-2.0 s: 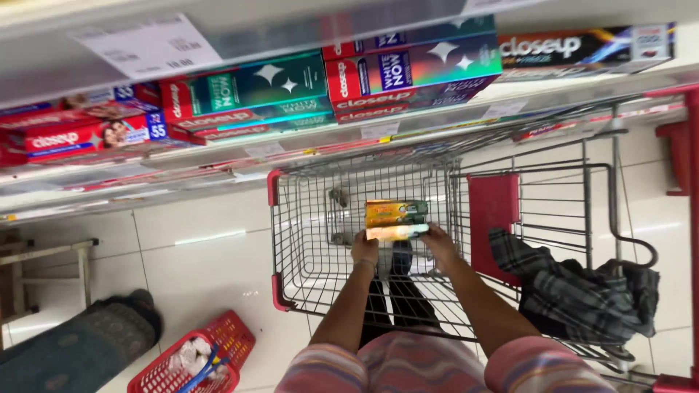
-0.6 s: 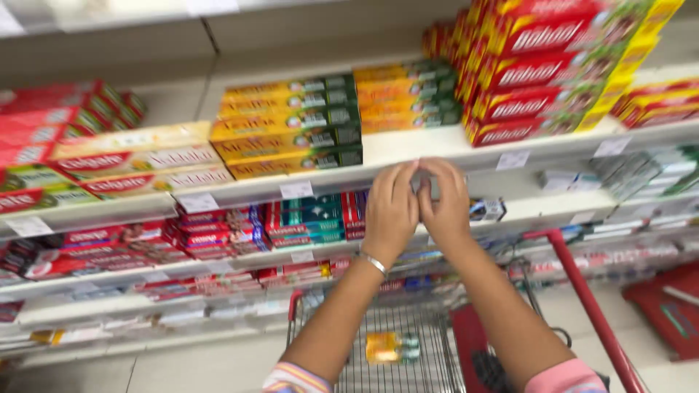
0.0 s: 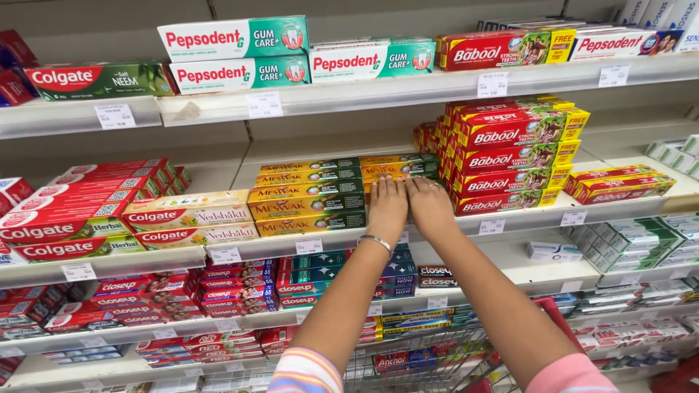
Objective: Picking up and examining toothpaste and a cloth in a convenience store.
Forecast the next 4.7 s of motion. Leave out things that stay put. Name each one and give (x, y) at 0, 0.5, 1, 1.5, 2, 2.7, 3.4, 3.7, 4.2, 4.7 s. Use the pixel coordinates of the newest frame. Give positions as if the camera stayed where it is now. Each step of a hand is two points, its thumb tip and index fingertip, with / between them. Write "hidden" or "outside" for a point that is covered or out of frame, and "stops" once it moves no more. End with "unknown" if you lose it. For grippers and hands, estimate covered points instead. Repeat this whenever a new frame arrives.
yellow and green Meswak toothpaste box: (402, 183) (412, 208) (422, 364) outside outside outside stops
yellow and green Meswak toothpaste box: hidden hidden hidden hidden hidden hidden (402, 176) (402, 170) (423, 218) (431, 382)
left hand: (400, 197)/(398, 178) (409, 216)/(414, 198) (407, 370)/(395, 349) outside outside (415, 353)/(411, 338) (398, 158)/(398, 148) (388, 167)/(388, 161) (415, 220)/(419, 197) (410, 381)/(397, 357)
right hand: (414, 196)/(410, 177) (422, 223)/(426, 200) (438, 379)/(440, 341) outside outside (423, 359)/(418, 343) (411, 163)/(405, 142) (415, 173)/(411, 161) (420, 231)/(438, 213) outside/(463, 383)

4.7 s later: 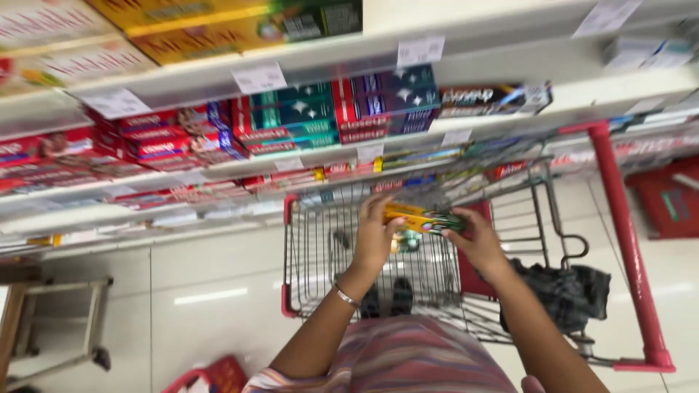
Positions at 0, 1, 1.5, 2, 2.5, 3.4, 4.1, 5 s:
yellow and green Meswak toothpaste box: (424, 219) (402, 257) (394, 249) stops
yellow and green Meswak toothpaste box: hidden hidden hidden outside outside outside (448, 179) (404, 236)
left hand: (402, 218)/(391, 196) (384, 265)/(370, 254) (387, 233)/(375, 220) outside outside outside (420, 174)/(401, 144) (384, 241)/(375, 238)
right hand: (444, 234)/(453, 214) (430, 263)/(430, 252) (429, 227)/(433, 221) outside outside outside (465, 186)/(472, 166) (427, 239)/(429, 228)

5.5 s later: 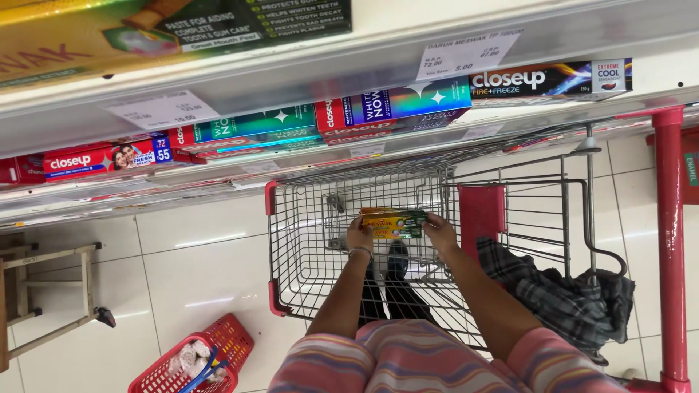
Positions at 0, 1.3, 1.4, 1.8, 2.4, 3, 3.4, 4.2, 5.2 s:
yellow and green Meswak toothpaste box: (393, 221) (367, 241) stops
yellow and green Meswak toothpaste box: hidden outside outside outside outside (528, 65) (399, 225) (377, 237) (366, 271)
left hand: (370, 223)/(362, 214) outside outside outside outside outside (359, 239)/(334, 202) (356, 244)/(345, 237) (385, 198)/(380, 177)
right hand: (423, 222)/(425, 214) outside outside outside outside (485, 83)/outside (426, 234)/(453, 213) (398, 247)/(404, 232) (403, 191)/(415, 178)

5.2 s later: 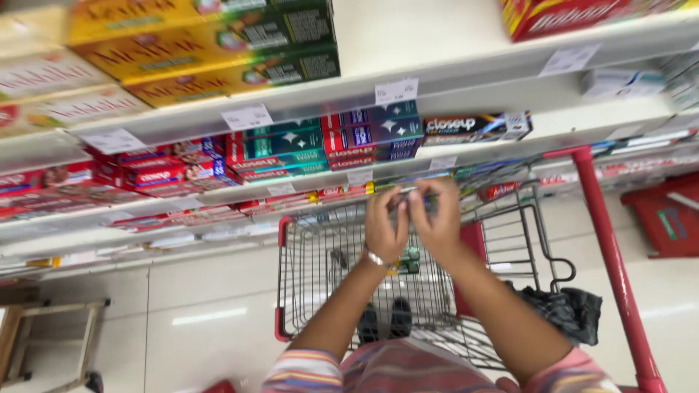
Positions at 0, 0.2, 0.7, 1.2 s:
left hand: (402, 203)/(396, 187) (407, 72)/(408, 49) outside outside
right hand: (414, 194)/(422, 182) (430, 38)/(435, 11) outside outside

